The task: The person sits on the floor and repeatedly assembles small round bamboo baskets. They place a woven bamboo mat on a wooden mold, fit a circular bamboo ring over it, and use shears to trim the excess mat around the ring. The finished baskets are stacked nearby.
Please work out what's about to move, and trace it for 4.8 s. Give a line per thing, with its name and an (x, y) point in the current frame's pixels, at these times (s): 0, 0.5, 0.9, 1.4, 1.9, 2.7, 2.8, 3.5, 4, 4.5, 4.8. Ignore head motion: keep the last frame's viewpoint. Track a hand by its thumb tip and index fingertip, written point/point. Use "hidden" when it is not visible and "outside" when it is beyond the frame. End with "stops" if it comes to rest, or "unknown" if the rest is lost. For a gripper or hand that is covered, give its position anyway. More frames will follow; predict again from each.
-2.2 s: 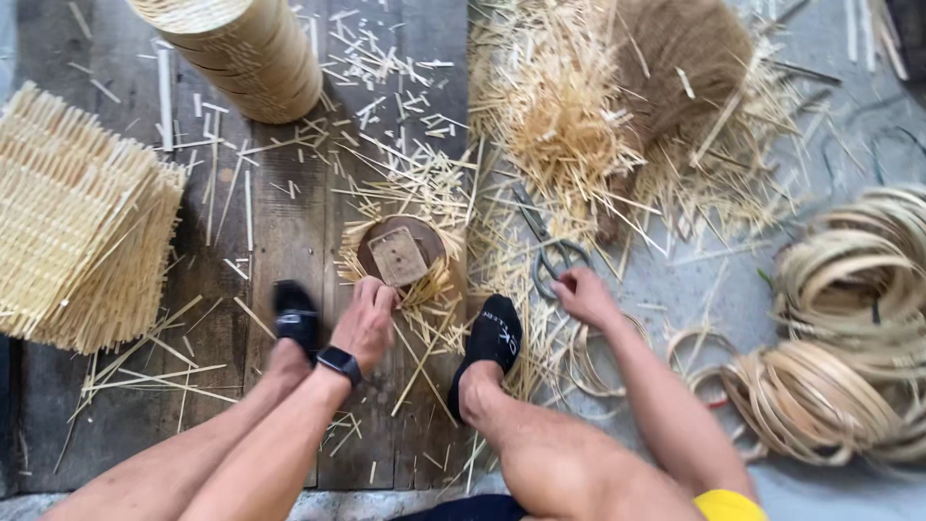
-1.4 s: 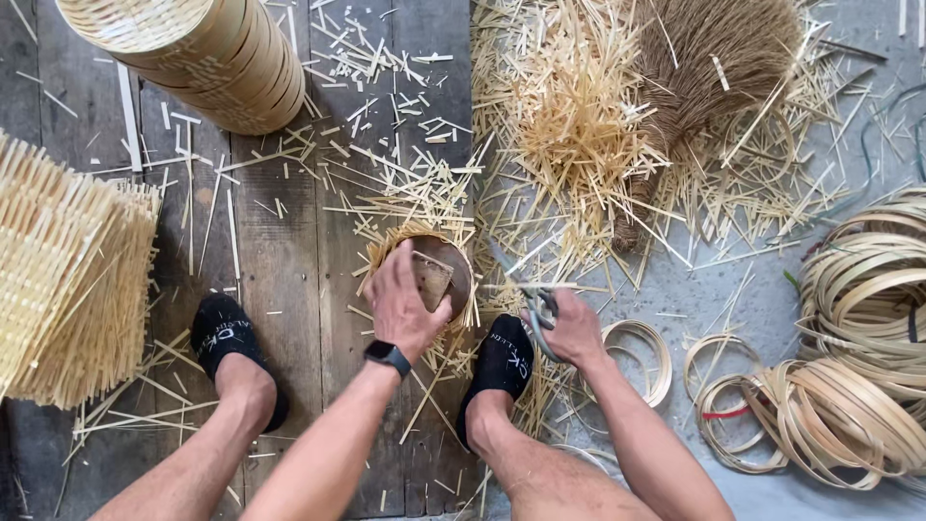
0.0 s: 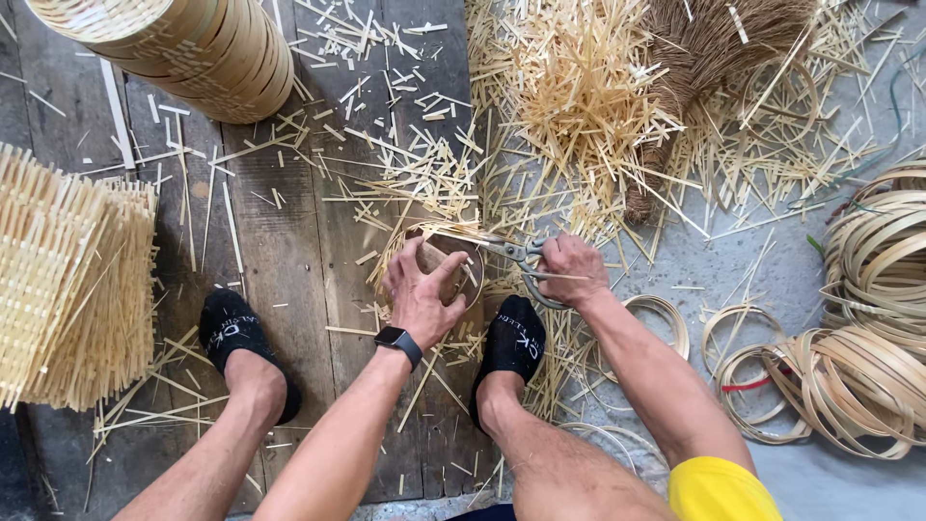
metal shears: (518, 255) (516, 248) (522, 240) (517, 248) (531, 248) (505, 255) (514, 256) (564, 234) stops
round wooden mold: (440, 271) (438, 268) (437, 275) (433, 273) (433, 277) (437, 281) (428, 281) (431, 290) (446, 292) (445, 289) (439, 282)
small round bamboo basket: (433, 272) (429, 270) (431, 273) (427, 273) (427, 277) (432, 281) (424, 281) (431, 287) (446, 288) stops
left hand: (462, 299)/(463, 257) (453, 306)/(465, 282) (464, 296)/(404, 238) (444, 311)/(423, 239) (426, 315)/(448, 259) (449, 322)/(447, 260) (453, 319)/(449, 263) (407, 243)/(399, 238) (441, 239)/(435, 233) (406, 287)/(401, 284) (400, 283)/(401, 278)
right hand: (548, 262)/(554, 253) (541, 258)/(553, 244) (542, 252)/(556, 245) (543, 259)/(549, 256) (542, 259)/(556, 250) (532, 268)/(545, 253) (542, 263)/(555, 260) (557, 277)/(597, 245) (481, 268)/(486, 270) (488, 294)/(488, 289) (488, 285)/(486, 279)

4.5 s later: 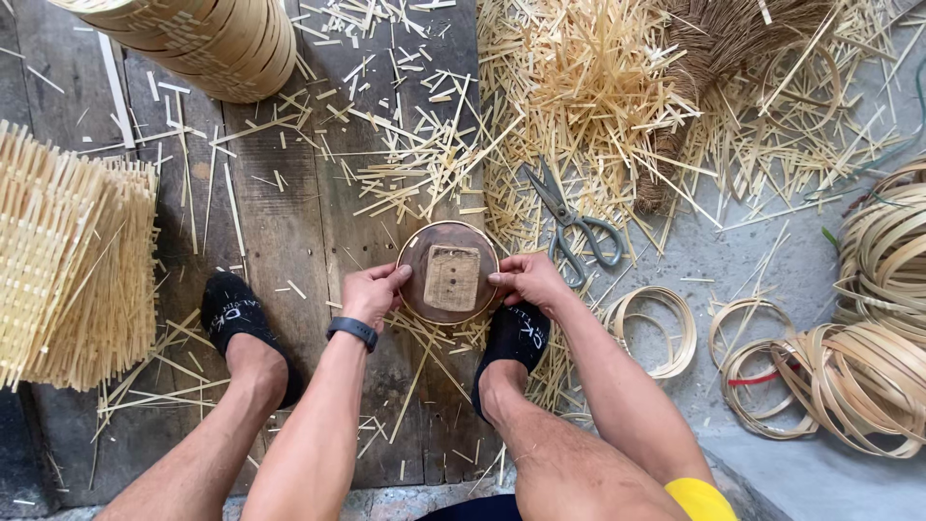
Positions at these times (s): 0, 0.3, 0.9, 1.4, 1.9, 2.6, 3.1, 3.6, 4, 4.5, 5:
round wooden mold: (449, 274) (442, 267) (438, 260) (485, 269) (518, 313) (499, 344) (495, 345) (422, 312) (376, 279) (377, 287) (377, 287)
small round bamboo basket: (449, 272) (444, 268) (425, 255) (435, 252) (444, 249) (322, 75) outside outside stops
woven bamboo mat: (40, 253) (40, 253) (40, 253) (40, 253) (40, 253) (40, 253) (40, 253) (40, 253) (40, 253) outside outside
left hand: (409, 270)/(404, 268) (402, 266)/(404, 261) (406, 295)/(403, 270) (395, 234)/(411, 244) (447, 249)/(427, 232) (304, 161)/(333, 139) outside (432, 239)/(429, 236) (306, 230)/(272, 197) (59, 263)/outside outside
right hand: (492, 278)/(492, 274) (493, 270)/(490, 263) (483, 264)/(494, 243) (491, 280)/(475, 245) (572, 323)/(517, 292) (571, 345)/(521, 303) (569, 340)/(522, 306) (515, 305)/(473, 269) (464, 275)/(455, 277) (488, 278)/(476, 279) (492, 278)/(478, 276)

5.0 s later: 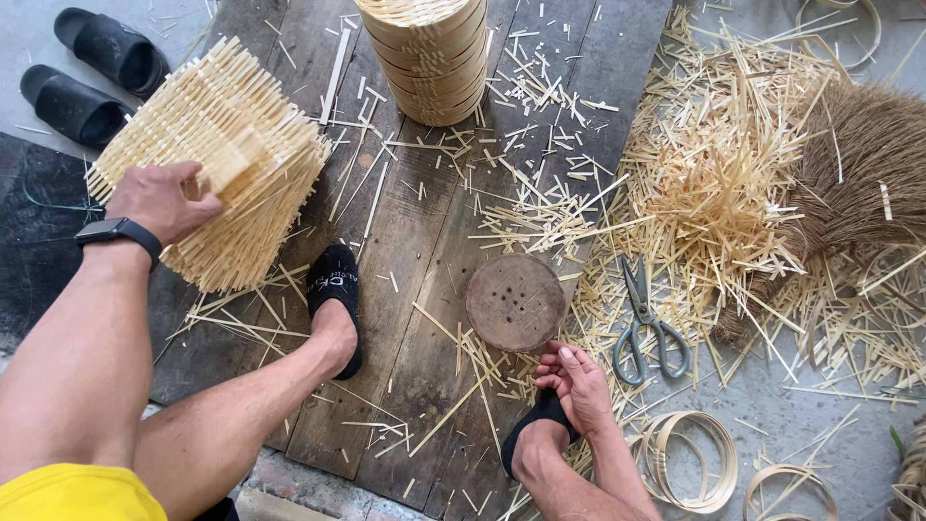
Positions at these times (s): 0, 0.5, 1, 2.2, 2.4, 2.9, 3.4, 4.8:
woven bamboo mat: (207, 142) (460, 242) (514, 308) (534, 305) stops
circular bamboo ring: hidden hidden hidden (838, 474) (710, 434) (580, 401) (528, 274) (529, 305)
left hand: (210, 200)/(176, 162) (444, 308)/(467, 283) (469, 294)/(454, 277) (511, 261)/(496, 236) (680, 381)/(678, 352) (580, 242)/(589, 319) (504, 225)/(526, 261) (484, 285)/(483, 272)
right hand: (566, 352)/(551, 346) (609, 330)/(565, 324) (559, 325)/(566, 308) (765, 474)/(771, 469) (739, 432)/(749, 405) (548, 342)/(571, 324) (644, 282)/(622, 270) (580, 317)/(586, 310)

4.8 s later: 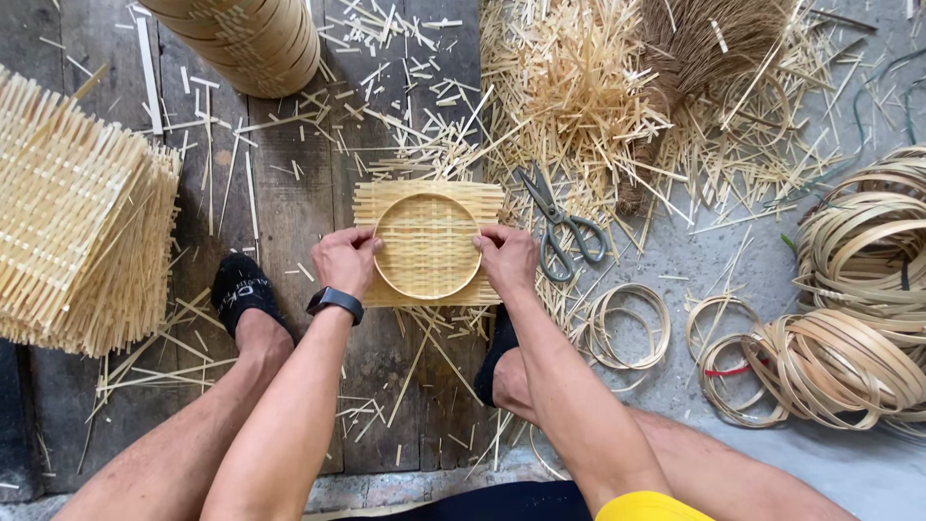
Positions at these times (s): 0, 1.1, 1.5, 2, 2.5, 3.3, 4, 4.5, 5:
metal shears: (556, 219) (556, 219) (556, 219) (556, 219) (556, 219) (546, 221) (516, 257) (506, 247) (507, 236)
woven bamboo mat: (428, 243) (428, 243) (449, 222) (440, 229) (438, 245) (429, 252) (430, 242) stops
left hand: (376, 242)/(371, 230) (383, 246)/(376, 238) (433, 194)/(435, 182) (427, 187)/(429, 185) (434, 184)/(432, 192) (457, 275)/(404, 220) (466, 272)/(426, 212) (463, 259)/(403, 207) (457, 269)/(421, 203)
right hand: (478, 239)/(482, 230) (483, 237)/(487, 232) (423, 298)/(418, 226) (433, 252)/(440, 203) (460, 182)/(455, 214) (551, 263)/(577, 236) (493, 265)/(496, 281) (513, 272)/(540, 252) (526, 245)/(539, 239)

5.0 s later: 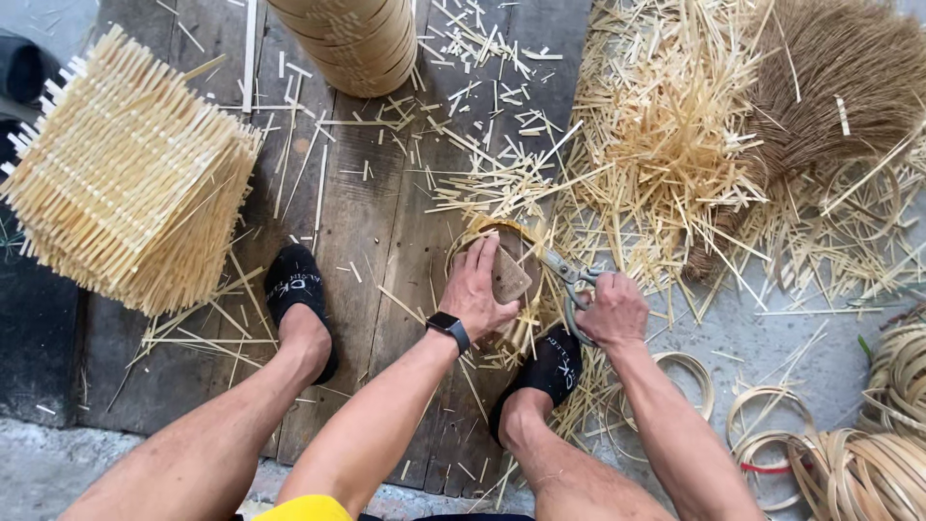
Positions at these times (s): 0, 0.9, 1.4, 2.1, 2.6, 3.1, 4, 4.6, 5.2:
metal shears: (570, 278) (571, 272) (569, 273) (567, 273) (570, 276) (556, 269) (625, 264) (615, 269) (615, 269)
round wooden mold: (502, 269) (502, 271) (505, 275) (492, 271) (496, 271) (504, 273) (497, 285) (512, 292) (508, 293)
woven bamboo mat: (498, 271) (498, 272) (499, 275) (488, 270) (492, 269) (501, 272) (495, 285) (513, 289) (508, 293)
circular bamboo ring: (498, 271) (498, 272) (499, 275) (488, 270) (492, 269) (501, 272) (495, 285) (513, 289) (508, 293)
left hand: (514, 305)/(492, 232) (515, 301)/(481, 231) (497, 308)/(510, 239) (506, 314)/(520, 259) (521, 301)/(502, 234) (521, 309)/(539, 255) (492, 253)/(454, 216) (513, 241)/(500, 238) (471, 281)/(460, 274)
right hand: (588, 291)/(603, 288) (600, 282)/(610, 280) (588, 290)/(612, 282) (595, 284)/(605, 282) (590, 287)/(606, 278) (577, 292)/(604, 277) (604, 286)/(652, 276) (545, 281)/(545, 283) (544, 305)/(543, 306)

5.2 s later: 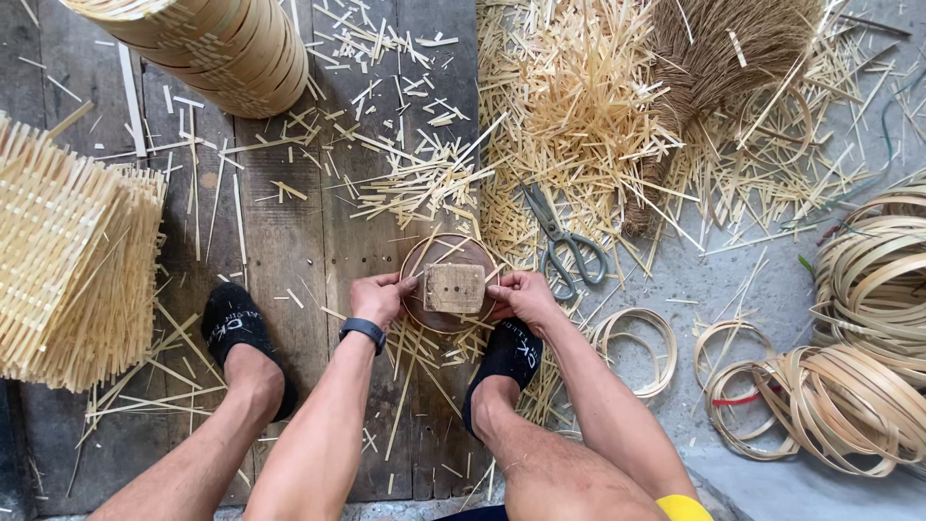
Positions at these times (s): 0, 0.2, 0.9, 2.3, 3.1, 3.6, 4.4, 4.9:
left hand: (412, 279)/(402, 274) (404, 281)/(402, 276) (341, 279)/(309, 253) (266, 364)/(253, 352) (259, 363)/(248, 354) (264, 369)/(256, 359) (301, 363)/(272, 303) (399, 258)/(377, 242)
right hand: (490, 288)/(490, 289) (488, 290)/(486, 290) (532, 272)/(548, 246) (440, 457)/(427, 457) (508, 431)/(503, 439) (523, 410)/(519, 425) (630, 293)/(631, 260) (491, 313)/(516, 254)

